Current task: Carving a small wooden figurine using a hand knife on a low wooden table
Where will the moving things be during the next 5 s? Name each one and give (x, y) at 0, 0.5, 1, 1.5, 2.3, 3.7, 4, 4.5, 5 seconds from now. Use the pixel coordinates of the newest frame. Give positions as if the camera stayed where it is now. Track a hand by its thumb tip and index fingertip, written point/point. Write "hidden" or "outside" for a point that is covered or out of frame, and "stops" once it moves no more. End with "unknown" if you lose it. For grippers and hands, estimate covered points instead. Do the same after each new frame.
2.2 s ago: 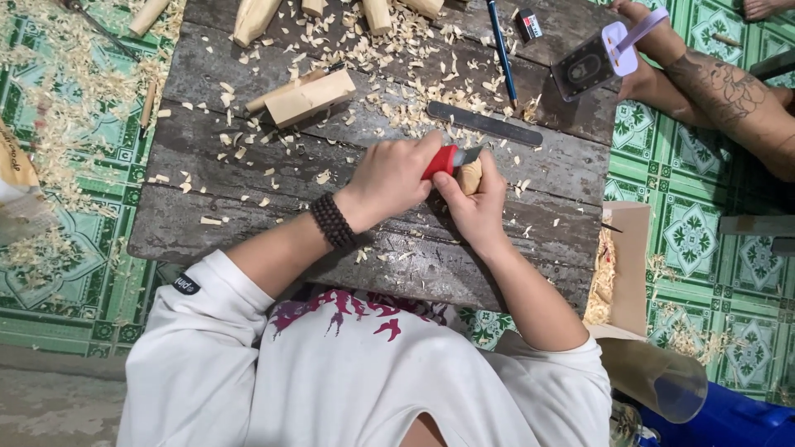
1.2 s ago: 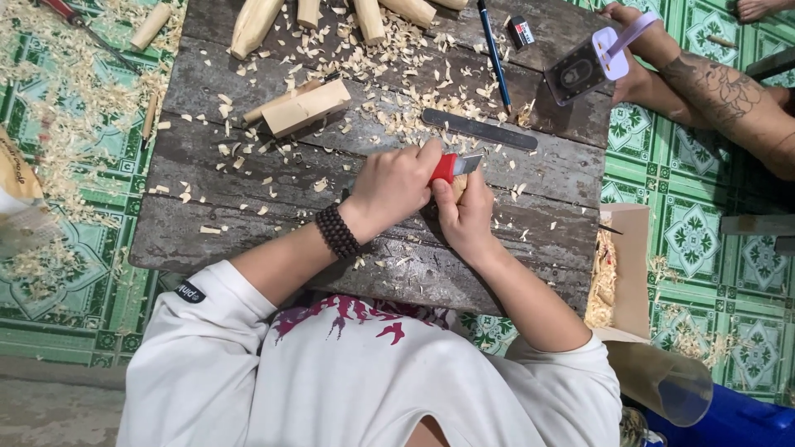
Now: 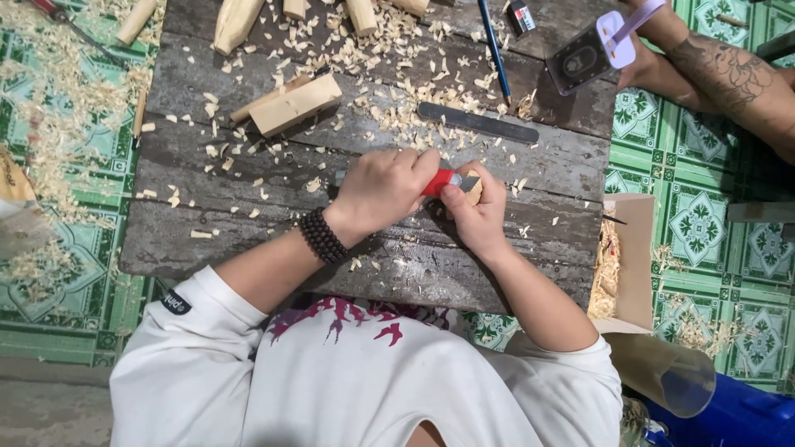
right hand: (442, 181)/(451, 190) (444, 182)/(445, 192) (443, 197)/(452, 184) (418, 206)/(451, 175) (427, 186)/(444, 192) (434, 190)/(449, 176) (442, 180)/(450, 178) (435, 187)/(444, 163) (446, 176)/(453, 168)

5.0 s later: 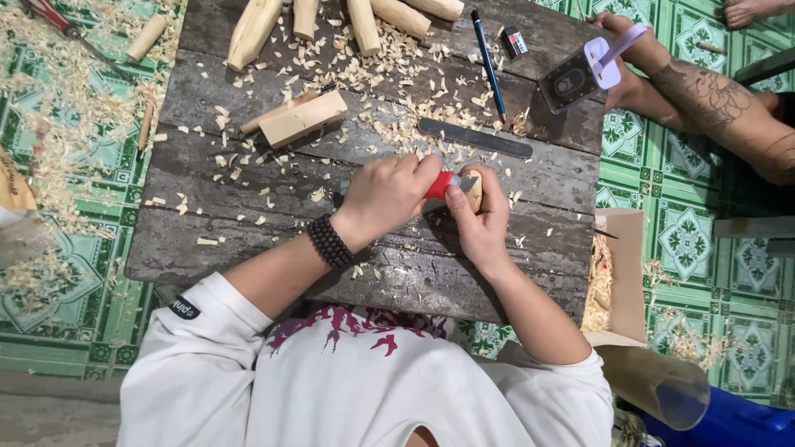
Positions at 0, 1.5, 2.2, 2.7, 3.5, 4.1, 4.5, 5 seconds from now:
left hand: (422, 179)/(425, 169) (422, 187)/(430, 173) (425, 190)/(431, 171) (415, 194)/(426, 174) (417, 180)/(427, 170) (422, 192)/(428, 177) (429, 196)/(428, 172) (419, 190)/(434, 169)
right hand: (450, 183)/(458, 176) (431, 207)/(447, 189) (427, 202)/(456, 187) (421, 202)/(449, 192) (434, 207)/(451, 199) (425, 207)/(455, 196) (437, 203)/(456, 212) (449, 207)/(470, 186)

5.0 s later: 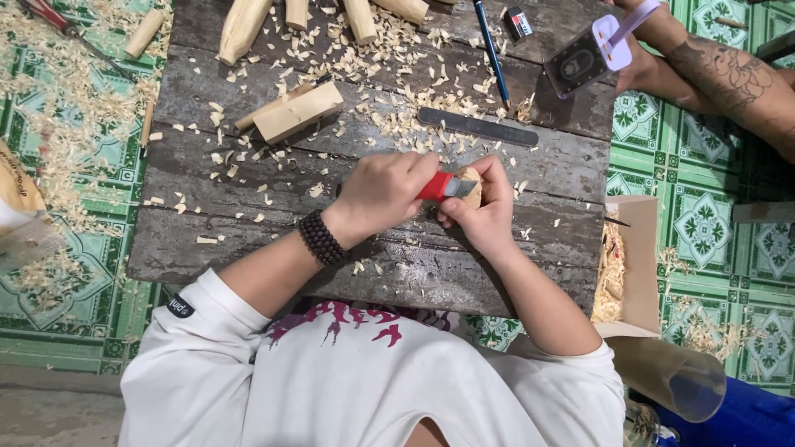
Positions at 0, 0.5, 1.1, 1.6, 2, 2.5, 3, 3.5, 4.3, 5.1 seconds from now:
left hand: (416, 184)/(430, 163) (417, 184)/(424, 167) (417, 179)/(425, 167) (416, 181)/(427, 160) (419, 179)/(430, 157) (420, 185)/(430, 166) (414, 189)/(423, 175) (419, 194)/(420, 177) (413, 185)/(421, 165) (416, 186)/(424, 168)
right hand: (445, 201)/(467, 179) (422, 201)/(451, 185) (431, 197)/(449, 190) (460, 189)/(469, 171) (465, 180)/(451, 147) (421, 216)/(448, 185) (422, 204)/(453, 186) (424, 201)/(455, 186) (426, 192)/(441, 196) (427, 207)/(445, 171)

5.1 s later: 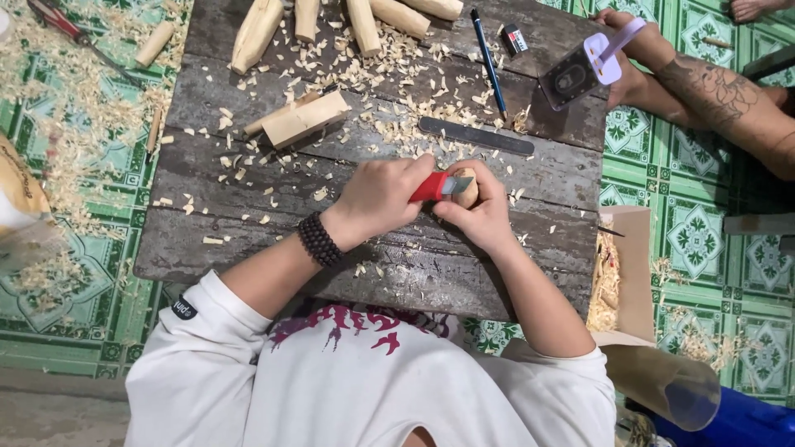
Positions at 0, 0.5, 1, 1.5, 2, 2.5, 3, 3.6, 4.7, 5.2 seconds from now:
right hand: (430, 209)/(447, 173) (424, 203)/(450, 177) (423, 195)/(448, 184) (423, 195)/(449, 188) (432, 194)/(447, 192) (423, 206)/(450, 173) (427, 196)/(448, 180) (426, 197)/(449, 190) (442, 192)/(442, 164) (437, 195)/(442, 167)

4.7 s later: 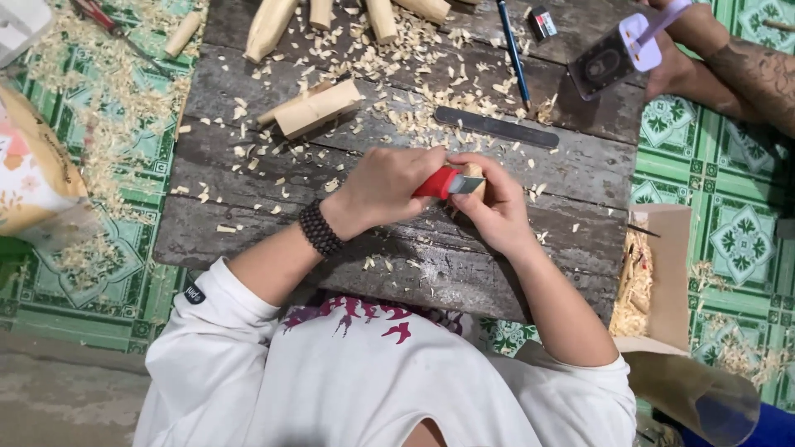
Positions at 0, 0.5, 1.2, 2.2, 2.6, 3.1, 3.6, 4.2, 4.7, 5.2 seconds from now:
red-handled carving knife: (440, 183) (444, 187) (441, 189) (444, 191) (449, 186) (447, 189) (449, 190) (454, 187) (457, 178) (446, 178)
right hand: (458, 190)/(459, 161) (452, 194)/(459, 165) (448, 204)/(457, 174) (437, 220)/(454, 173) (438, 199)/(463, 185) (436, 202)/(460, 186) (436, 201)/(462, 187) (441, 197)/(470, 182) (451, 190)/(475, 195) (472, 185)/(480, 166)

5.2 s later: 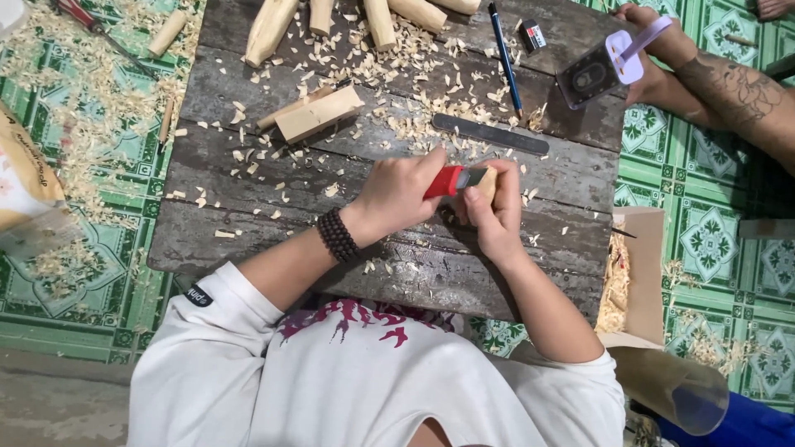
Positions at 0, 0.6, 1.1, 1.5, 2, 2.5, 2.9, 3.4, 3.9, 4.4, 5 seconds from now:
red-handled carving knife: (446, 181) (452, 194) (454, 186) (456, 172) (454, 181) (458, 188) (457, 178) (451, 185) (448, 190) (443, 183) (428, 162)
small wooden figurine piece: (484, 187) (480, 196) (480, 188) (467, 198) (487, 186) (487, 189) (476, 200) (482, 190) (481, 196) (480, 190) (470, 193)
left hand: (436, 182)/(441, 165) (433, 188)/(445, 178) (432, 194)/(440, 170) (438, 192)/(437, 164) (440, 185)/(450, 161) (434, 195)/(448, 166) (440, 187)/(440, 167) (434, 191)/(442, 170) (434, 191)/(439, 175) (434, 185)/(434, 172) (428, 169)/(425, 155)
right hand: (473, 187)/(479, 169) (442, 212)/(465, 186) (440, 197)/(472, 182) (448, 194)/(459, 195) (464, 190)/(472, 165) (456, 195)/(472, 180) (444, 189)/(460, 193) (461, 193)/(474, 175) (445, 211)/(465, 176) (457, 193)/(461, 173) (442, 194)/(448, 190)

